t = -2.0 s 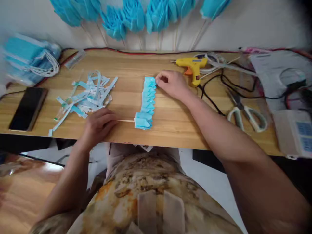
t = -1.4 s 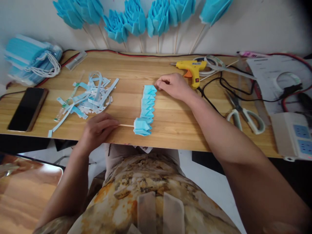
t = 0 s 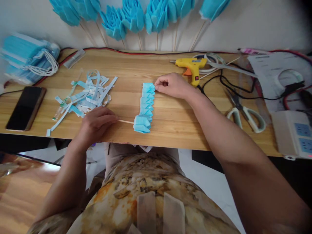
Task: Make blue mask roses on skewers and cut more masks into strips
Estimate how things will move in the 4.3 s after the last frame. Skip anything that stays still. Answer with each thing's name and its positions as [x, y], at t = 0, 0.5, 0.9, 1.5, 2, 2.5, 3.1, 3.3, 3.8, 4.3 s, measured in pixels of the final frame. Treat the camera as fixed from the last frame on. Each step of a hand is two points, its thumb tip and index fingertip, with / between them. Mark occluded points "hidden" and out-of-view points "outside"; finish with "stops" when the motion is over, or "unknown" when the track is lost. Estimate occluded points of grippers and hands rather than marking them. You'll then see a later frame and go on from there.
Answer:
blue mask rose on a skewer: [142, 124] [145, 117] [145, 117] [144, 116] [144, 116] [144, 116] [144, 113] [145, 112] stops
left hand: [115, 120]/[120, 121] [118, 115]/[122, 116] [120, 115]/[122, 117] [118, 114]/[122, 116] [117, 114]/[120, 115] [117, 113]/[120, 115] [118, 112]/[121, 114] [118, 109]/[121, 112] [121, 109]/[123, 111] [121, 109]/[123, 113]

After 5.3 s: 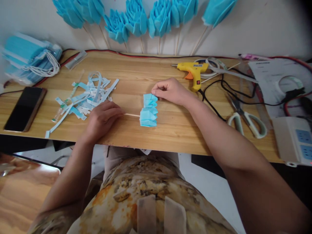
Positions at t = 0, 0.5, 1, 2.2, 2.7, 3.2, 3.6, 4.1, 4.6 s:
right hand: [150, 92]/[154, 97] [150, 93]/[153, 97] [150, 93]/[153, 98] [152, 94]/[154, 101] [154, 97]/[157, 103] [153, 100]/[154, 104] [154, 100]/[154, 104] [152, 102]/[154, 106] [152, 102]/[154, 106]

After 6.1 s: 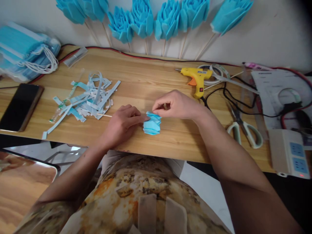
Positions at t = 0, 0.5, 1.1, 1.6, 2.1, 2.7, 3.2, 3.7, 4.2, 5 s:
blue mask rose on a skewer: [152, 125] [152, 125] [151, 126] [151, 125] [152, 124] [149, 116] [150, 108] [144, 87] [168, 91] [167, 85]
left hand: [139, 118]/[149, 119] [137, 117]/[146, 120] [138, 117]/[148, 119] [138, 117]/[147, 120] [131, 120]/[139, 118] [129, 116]/[133, 115] [128, 110]/[131, 110] [128, 97]/[129, 98] [158, 94]/[158, 92] [152, 87]/[156, 85]

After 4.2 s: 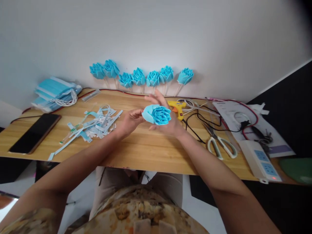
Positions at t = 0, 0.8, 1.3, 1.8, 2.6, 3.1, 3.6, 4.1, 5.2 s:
blue mask rose on a skewer: [156, 115] [156, 112] [144, 101] [151, 100] [162, 95] [149, 95] [144, 97] [140, 96] [142, 94]
left hand: [150, 117]/[150, 117] [146, 114]/[149, 112] [142, 104]/[143, 103] [139, 105]/[143, 96] [146, 111]/[148, 102] [140, 106]/[142, 108] [142, 108]/[145, 108] [139, 105]/[141, 107] [139, 105]/[140, 108]
right hand: [150, 134]/[151, 90] [141, 121]/[147, 102] [133, 110]/[138, 89] [138, 108]/[150, 86] [152, 97]/[158, 83] [140, 116]/[146, 65] [131, 111]/[133, 80] [135, 115]/[138, 70] [132, 114]/[142, 63]

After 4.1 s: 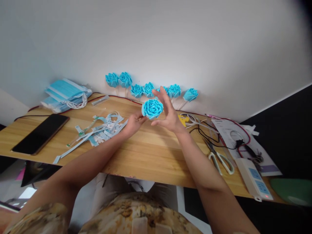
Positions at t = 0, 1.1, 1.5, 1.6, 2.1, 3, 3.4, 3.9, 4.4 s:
blue mask rose on a skewer: [153, 109] [153, 106] [155, 111] [155, 112] [151, 112] [147, 109] [145, 105] [147, 106] [148, 105]
yellow hot glue gun: [183, 120] [183, 120] [183, 120] [183, 120] [183, 120] [183, 120] [183, 120] [180, 120] [194, 120]
left hand: [149, 116]/[149, 118] [149, 116]/[148, 118] [151, 118]/[151, 121] [151, 118]/[150, 120] [149, 117]/[147, 120] [145, 116]/[144, 116] [142, 113]/[143, 115] [145, 115]/[145, 116] [145, 115]/[144, 118]
right hand: [150, 128]/[156, 88] [148, 126]/[161, 83] [146, 127]/[155, 86] [145, 125]/[154, 86] [143, 131]/[151, 88] [139, 122]/[150, 90] [151, 119]/[160, 96] [182, 124]/[190, 118] [195, 125]/[206, 114]

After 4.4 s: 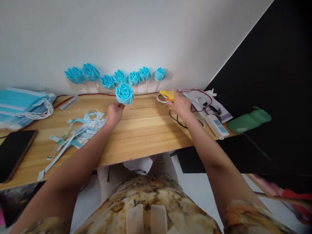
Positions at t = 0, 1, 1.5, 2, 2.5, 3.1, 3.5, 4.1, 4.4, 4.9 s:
blue mask rose on a skewer: [124, 94] [124, 95] [124, 94] [123, 95] [128, 98] [140, 96] [151, 86] [148, 87] [145, 91] [141, 104]
yellow hot glue gun: [169, 96] [189, 105] stops
white-handled scissors: [199, 122] [191, 123] [187, 118] [188, 116] stops
white power strip: [216, 126] [216, 126] [216, 126] [214, 124] [213, 120] stops
pile of blue and white mask scraps: [83, 129] [83, 129] [83, 129] [83, 129] [83, 129] [83, 129] [83, 129] [92, 126] [94, 121] [94, 121]
left hand: [124, 104]/[125, 107] [125, 105]/[125, 105] [125, 105]/[125, 106] [125, 105]/[124, 106] [126, 105]/[128, 105] [129, 104]/[133, 103] [93, 118]/[90, 104] [88, 133]/[78, 122] [94, 109]/[86, 95] [137, 108]/[139, 107]
right hand: [170, 100]/[176, 88] [191, 124]/[190, 119] [190, 119]/[188, 114] [216, 129]/[224, 122] [173, 112]/[175, 98] [130, 107]/[140, 74] [144, 94]/[158, 68] [141, 94]/[155, 64] [140, 98]/[153, 69] [134, 111]/[142, 83]

